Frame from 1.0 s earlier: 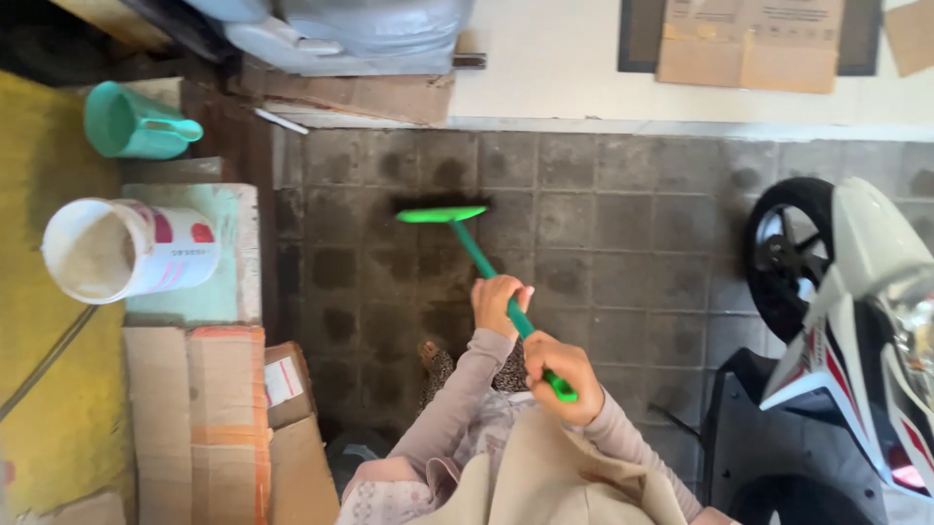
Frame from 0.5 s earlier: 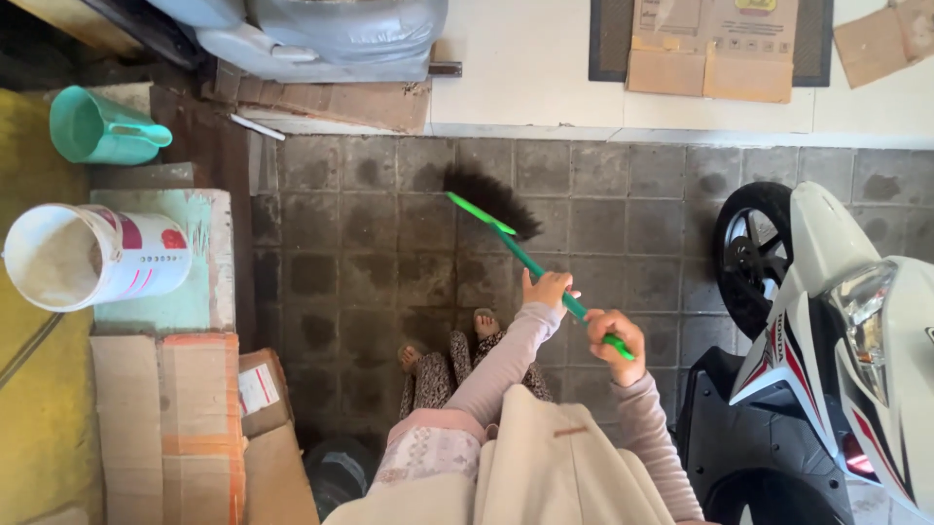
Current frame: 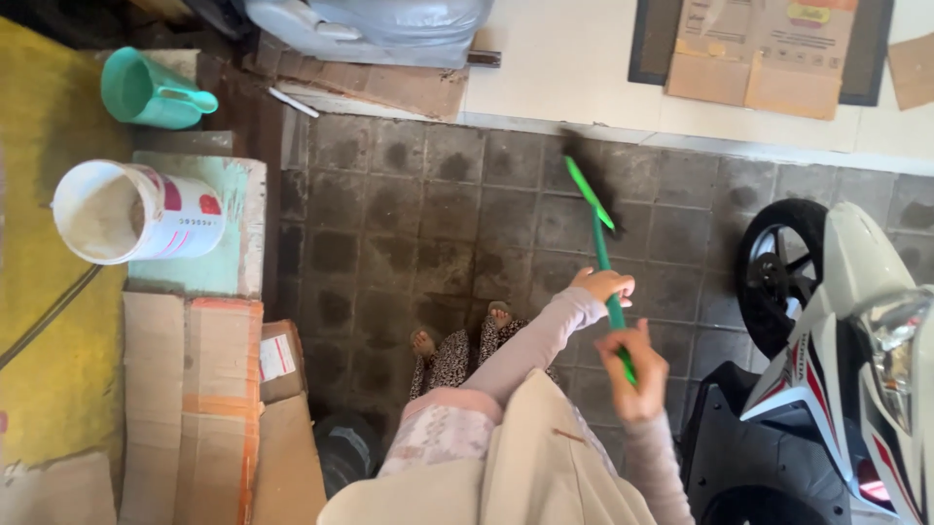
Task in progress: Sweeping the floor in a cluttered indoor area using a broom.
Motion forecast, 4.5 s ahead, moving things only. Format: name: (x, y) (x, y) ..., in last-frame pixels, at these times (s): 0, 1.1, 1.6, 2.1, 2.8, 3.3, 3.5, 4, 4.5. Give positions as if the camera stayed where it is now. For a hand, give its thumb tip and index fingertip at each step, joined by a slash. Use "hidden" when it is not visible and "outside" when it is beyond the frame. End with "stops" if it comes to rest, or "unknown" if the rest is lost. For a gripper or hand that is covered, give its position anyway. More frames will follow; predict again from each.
green broom with black bristles: (603, 260) (553, 255) (458, 215) (396, 246) (365, 306) (375, 322) (396, 321) (364, 353) (346, 390)
left hand: (634, 300)/(626, 297) (593, 281)/(588, 274) (511, 237)/(502, 231) (467, 243)/(458, 241) (451, 303)/(447, 303) (443, 341)/(445, 336) (486, 359)/(491, 334) (425, 358)/(420, 360) (380, 362)/(376, 345)
right hand: (610, 353)/(610, 357) (589, 347)/(597, 343) (509, 310)/(513, 307) (461, 328)/(466, 319) (438, 388)/(454, 386) (400, 413)/(412, 416) (459, 442)/(471, 444) (380, 435)/(382, 429) (379, 437)/(376, 423)

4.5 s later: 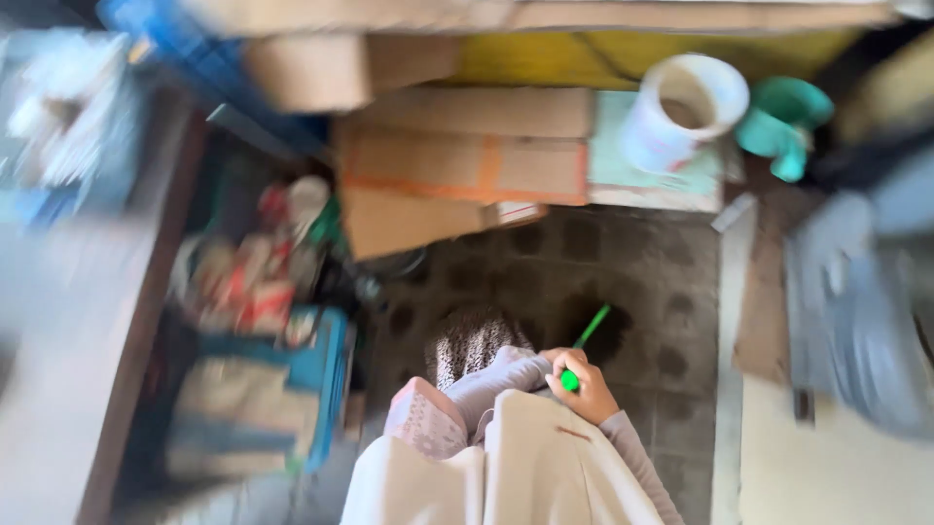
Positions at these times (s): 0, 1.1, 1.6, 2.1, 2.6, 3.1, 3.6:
green broom with black bristles: (581, 341) (416, 362) (403, 362) (421, 448) outside outside outside
left hand: (606, 374)/(618, 367) (477, 368)/(470, 356) (460, 346)/(456, 336) (454, 381)/(440, 384) (427, 489)/(412, 461) outside outside
right hand: (546, 378)/(557, 374) (476, 404)/(483, 404) (451, 379)/(468, 371) (458, 468)/(477, 455) outside outside outside

